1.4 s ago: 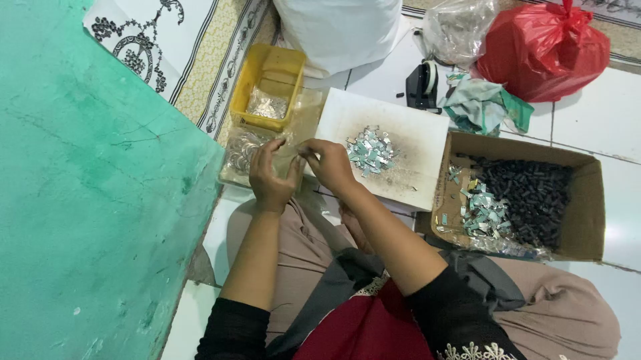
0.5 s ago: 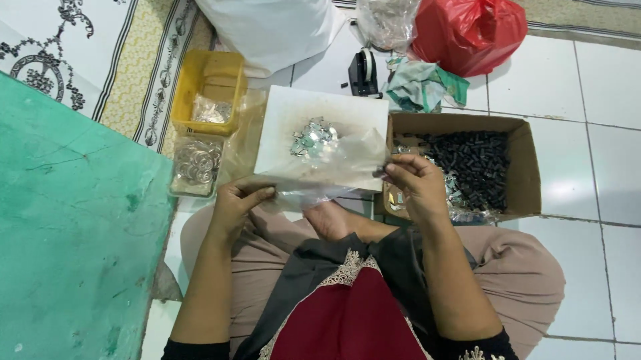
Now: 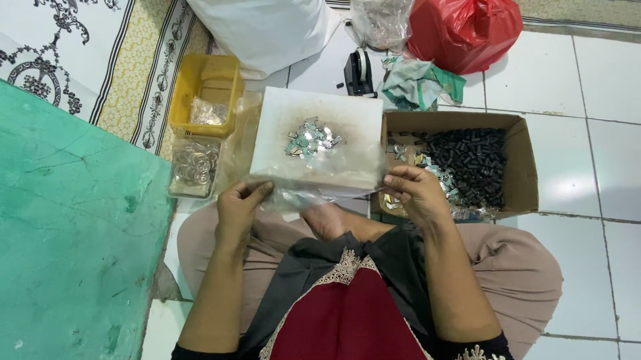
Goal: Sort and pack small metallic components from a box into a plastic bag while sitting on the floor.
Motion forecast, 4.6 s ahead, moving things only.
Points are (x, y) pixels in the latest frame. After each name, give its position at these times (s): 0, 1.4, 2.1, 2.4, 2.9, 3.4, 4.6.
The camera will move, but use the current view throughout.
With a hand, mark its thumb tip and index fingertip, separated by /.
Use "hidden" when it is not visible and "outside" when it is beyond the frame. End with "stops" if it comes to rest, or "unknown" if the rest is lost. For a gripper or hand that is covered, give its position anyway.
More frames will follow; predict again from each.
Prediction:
small clear plastic bag: (325, 180) (326, 214) (331, 205) (321, 197) (257, 151) (284, 145) (286, 140)
left hand: (278, 184)/(271, 183) (338, 227)/(320, 205) (337, 222)/(324, 197) (324, 220)/(330, 223) (243, 158)/(247, 150) (278, 158)/(275, 153) (274, 146)/(276, 133)
right hand: (384, 179)/(389, 172) (330, 206)/(334, 182) (339, 209)/(340, 177) (332, 211)/(329, 178) (306, 165)/(310, 147) (312, 168)/(305, 140) (328, 140)/(327, 132)

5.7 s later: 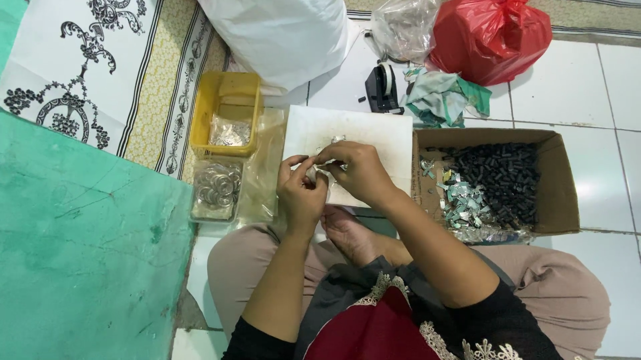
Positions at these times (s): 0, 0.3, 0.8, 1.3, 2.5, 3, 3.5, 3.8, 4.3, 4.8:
small clear plastic bag: (319, 172) (314, 165) (330, 170) (334, 169) (332, 172) (327, 172) (327, 170) (305, 169) (310, 172) (321, 171)
bunch of small shiny metal pieces: (335, 160) (343, 163) (340, 154) (346, 160) (347, 155) (338, 163) (335, 159) (339, 164) (349, 155) (347, 161)
left hand: (316, 175)/(315, 158) (298, 176)/(303, 160) (316, 177)/(321, 164) (321, 175)/(325, 162) (330, 174)/(326, 158) (328, 173)/(324, 156) (325, 173)/(321, 156) (292, 174)/(291, 155) (299, 176)/(290, 156) (307, 168)/(308, 160)
right hand: (328, 165)/(317, 163) (349, 147)/(344, 138) (342, 177)/(335, 157) (350, 171)/(344, 157) (350, 162)/(353, 138) (345, 167)/(333, 156) (339, 167)/(328, 157) (345, 149)/(343, 139) (328, 175)/(319, 165) (341, 155)/(336, 148)

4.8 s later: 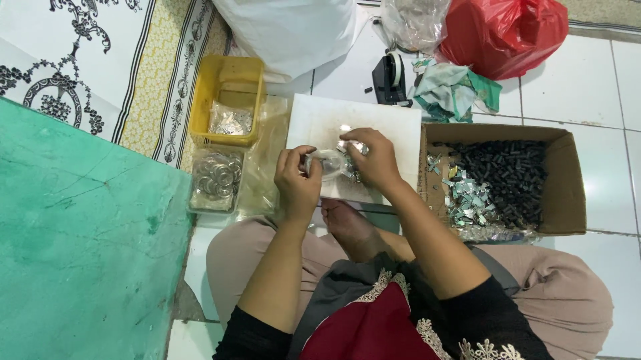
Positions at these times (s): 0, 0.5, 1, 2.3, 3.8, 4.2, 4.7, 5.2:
small clear plastic bag: (325, 163) (326, 159) (317, 161) (334, 159) (326, 158) (327, 159) (317, 156) (310, 156)
bunch of small shiny metal pieces: (353, 153) (343, 152) (346, 166) (352, 151) (336, 152) (340, 150) (355, 156) (345, 149)
left hand: (311, 160)/(313, 151) (324, 160)/(311, 148) (299, 162)/(304, 154) (331, 166)/(329, 147) (330, 160)/(322, 137) (328, 163)/(326, 139) (309, 161)/(300, 136) (299, 159)/(295, 140)
right hand: (347, 147)/(341, 139) (336, 153)/(328, 139) (328, 149)/(326, 137) (355, 156)/(353, 147) (341, 154)/(333, 144) (341, 152)/(333, 147) (370, 190)/(378, 153) (357, 164)/(357, 140)

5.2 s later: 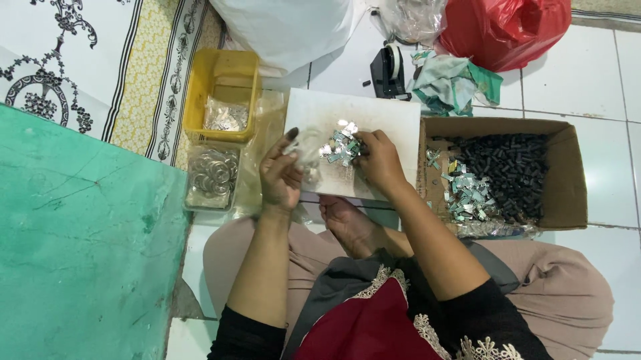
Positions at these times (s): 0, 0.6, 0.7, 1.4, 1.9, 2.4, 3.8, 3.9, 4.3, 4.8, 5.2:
small clear plastic bag: (307, 153) (333, 156) (336, 155) (338, 150) (327, 152) (324, 152) (329, 152) (335, 154) (332, 152) stops
bunch of small shiny metal pieces: (344, 145) (351, 148) (353, 148) (358, 140) (346, 145) (339, 151) (350, 153) stops
left hand: (296, 155)/(292, 136) (327, 164)/(324, 137) (331, 164)/(327, 137) (333, 162)/(325, 136) (330, 159)/(320, 133) (329, 159)/(317, 132) (327, 167)/(318, 137) (330, 165)/(324, 135) (326, 162)/(321, 134) stops
right hand: (356, 160)/(355, 135) (357, 158)/(353, 149) (355, 158)/(354, 149) (370, 134)/(370, 123) (338, 146)/(333, 136) (337, 152)/(321, 139) (352, 156)/(347, 148) (352, 157)/(346, 140) (351, 157)/(350, 147) (353, 150)/(351, 134) (340, 128)/(347, 112)

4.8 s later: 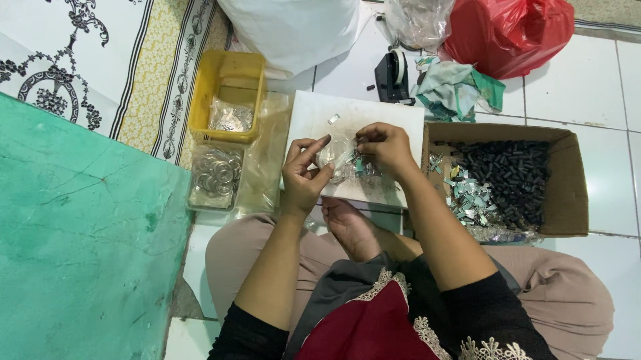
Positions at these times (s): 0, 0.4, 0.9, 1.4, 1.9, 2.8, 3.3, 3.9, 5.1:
small clear plastic bag: (337, 154) (334, 153) (330, 159) (330, 156) (331, 155) (310, 150) (301, 142) (332, 152) (334, 152)
bunch of small shiny metal pieces: (362, 158) (359, 157) (341, 152) (342, 161) (363, 161) (343, 154) (343, 158) (352, 163) (360, 162)
left hand: (330, 165)/(325, 137) (332, 163)/(323, 135) (331, 163)/(320, 134) (326, 161)/(316, 132) (329, 163)/(317, 133) (295, 156)/(291, 131) (301, 152)/(287, 126) (328, 157)/(325, 134) (331, 158)/(322, 134)
right hand: (356, 153)/(355, 137) (344, 130)/(352, 115) (333, 151)/(327, 143) (344, 158)/(336, 153) (359, 133)/(355, 123) (340, 136)/(335, 127) (331, 168)/(329, 163) (358, 170)/(351, 158) (357, 152)/(360, 138)

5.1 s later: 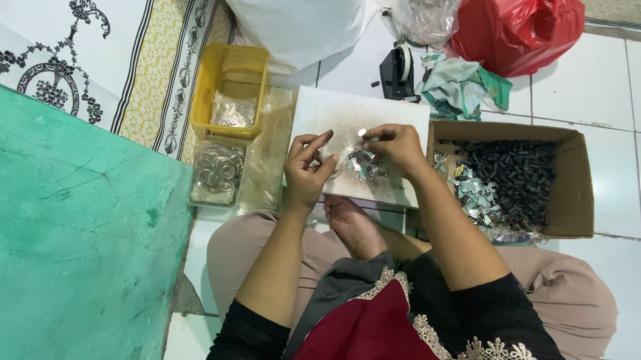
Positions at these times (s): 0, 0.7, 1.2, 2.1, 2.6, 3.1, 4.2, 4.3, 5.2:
bunch of small shiny metal pieces: (364, 160) (351, 150) (351, 155) (350, 164) (363, 163) (358, 160) (357, 163) (358, 163) (348, 165)
left hand: (335, 156)/(327, 132) (336, 155)/(323, 128) (333, 155)/(320, 127) (335, 157)/(322, 130) (328, 155)/(315, 128) (316, 159)/(316, 133) (332, 156)/(325, 128) stops
right hand: (361, 150)/(364, 136) (331, 138)/(334, 124) (342, 148)/(332, 142) (339, 144)/(333, 124) (374, 148)/(370, 125) (365, 164)/(364, 145) (363, 159)/(356, 156) (367, 154)/(359, 152) (342, 141)/(334, 134)

